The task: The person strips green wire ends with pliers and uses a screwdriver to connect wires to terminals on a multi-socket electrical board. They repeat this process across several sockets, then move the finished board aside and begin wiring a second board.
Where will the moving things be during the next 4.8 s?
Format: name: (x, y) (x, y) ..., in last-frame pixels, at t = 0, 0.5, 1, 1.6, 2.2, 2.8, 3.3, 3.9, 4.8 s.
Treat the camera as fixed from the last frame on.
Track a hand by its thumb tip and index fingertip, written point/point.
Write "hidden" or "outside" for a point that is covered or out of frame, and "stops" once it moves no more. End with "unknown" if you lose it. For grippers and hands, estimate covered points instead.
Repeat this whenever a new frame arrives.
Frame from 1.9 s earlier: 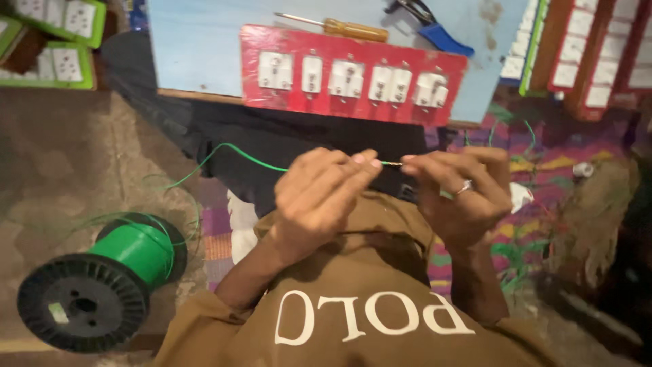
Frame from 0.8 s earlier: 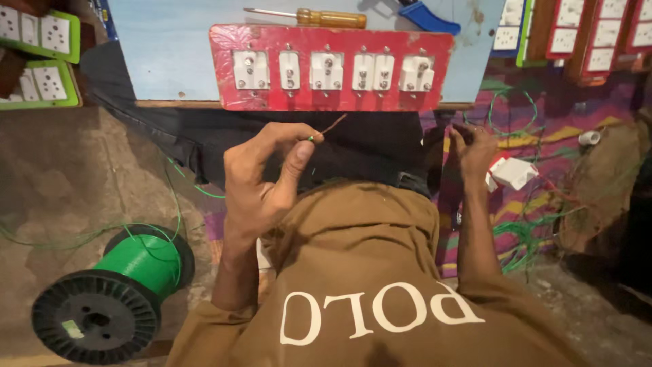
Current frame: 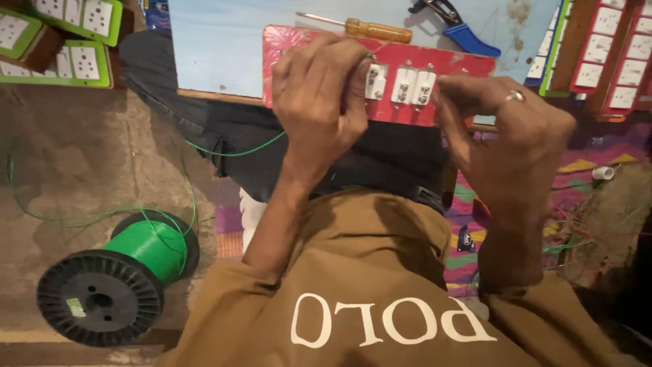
long green wire: (224, 154) (219, 155) (220, 155) (219, 155) (218, 154) (219, 156) (235, 178) (231, 173) (241, 188)
yellow-handled screwdriver: (357, 28) (357, 28) (357, 28) (357, 28) (357, 28) (357, 28) (369, 32) (390, 79) (421, 149)
left hand: (368, 55)/(362, 49) (366, 59)/(361, 51) (369, 60)/(361, 50) (370, 61)/(362, 48) (370, 62)/(362, 47) (369, 65)/(360, 56) (404, 103)/(386, 90) (411, 75)/(383, 93) (371, 135)/(364, 129)
right hand: (440, 100)/(447, 89) (419, 86)/(438, 86) (416, 81)/(439, 91) (415, 74)/(443, 96) (460, 74)/(472, 109) (424, 80)/(448, 105) (388, 25)/(386, 27) (610, 103)/(580, 103) (385, 135)/(392, 125)

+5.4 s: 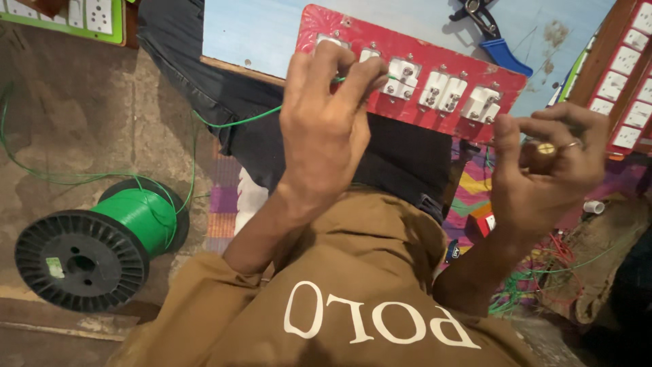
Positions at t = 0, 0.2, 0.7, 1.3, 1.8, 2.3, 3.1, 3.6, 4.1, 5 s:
long green wire: (229, 124) (238, 123) (243, 129) (258, 114) (260, 123) (260, 130) (262, 134) (261, 133) (261, 129) (264, 127)
yellow-handled screwdriver: (538, 153) (522, 153) (481, 124) (516, 112) (524, 115) (518, 113) (517, 114) (517, 109) (530, 115) (504, 122)
left hand: (379, 79)/(378, 67) (384, 85)/(388, 72) (405, 81)/(403, 67) (425, 106)/(424, 92) (425, 107)/(445, 75) (464, 109)/(464, 87) (464, 112)/(463, 93) (463, 108)/(462, 89) (464, 110)/(464, 84) (462, 103)/(463, 79)
right hand: (507, 116)/(512, 131) (488, 118)/(496, 128) (455, 100)/(457, 91) (490, 119)/(513, 88) (551, 110)/(595, 99) (546, 123)/(572, 103) (550, 130)/(571, 118) (534, 117)/(574, 105) (576, 140)/(612, 116) (527, 156)/(607, 152)

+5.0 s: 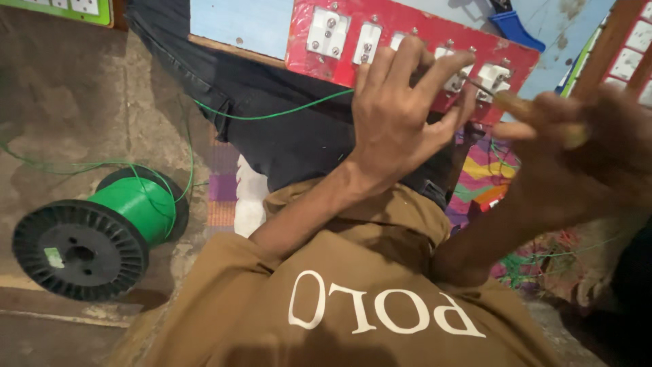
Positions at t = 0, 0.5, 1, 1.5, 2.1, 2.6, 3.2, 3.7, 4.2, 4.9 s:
long green wire: (257, 117) (254, 127) (188, 74) (204, 100) (216, 123) (238, 132) (249, 115) (255, 119) (254, 121) (224, 116)
yellow-handled screwdriver: (509, 103) (402, 0) (402, 0) (402, 0) (402, 0) (402, 0) (402, 0) (402, 0) (402, 0) (429, 59)
blue-handled wire stripper pliers: (505, 16) (505, 16) (581, 3) (364, 132) (377, 145) (391, 169) (460, 136) (487, 134) (550, 61) outside
left hand: (463, 85)/(464, 59) (456, 73)/(456, 53) (359, 30)/(349, 10) (350, 71)/(344, 56) (356, 110)/(352, 94) (372, 172)/(339, 170) (434, 95)/(427, 81) (453, 139)/(432, 92) (456, 163)/(423, 91) (377, 39)/(342, 54)
right hand: (532, 139)/(615, 132) (522, 7)/outside (557, 30)/outside (356, 150)/(345, 129) (354, 145)/(366, 105) (374, 166)/(387, 154) (433, 130)/(482, 106) (460, 124)/(491, 122) (493, 79)/(567, 32) (569, 37)/(566, 21)

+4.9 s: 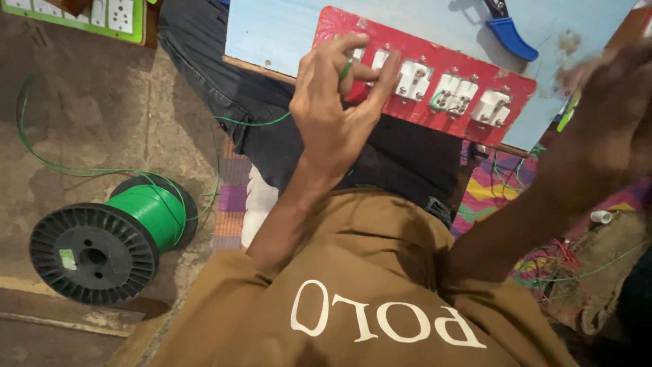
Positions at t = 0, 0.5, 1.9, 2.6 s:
yellow-handled screwdriver: (441, 78) (457, 113) (418, 106) (460, 61)
short green wire piece: (436, 103) (416, 77) (392, 70) (424, 91)
left hand: (393, 59)/(361, 72) (395, 63)/(367, 75) (358, 62)/(354, 60) (398, 78)/(356, 90)
right hand: (570, 63)/(568, 49) (415, 90)/(428, 80) (396, 82)/(406, 70) (475, 64)/(513, 28)

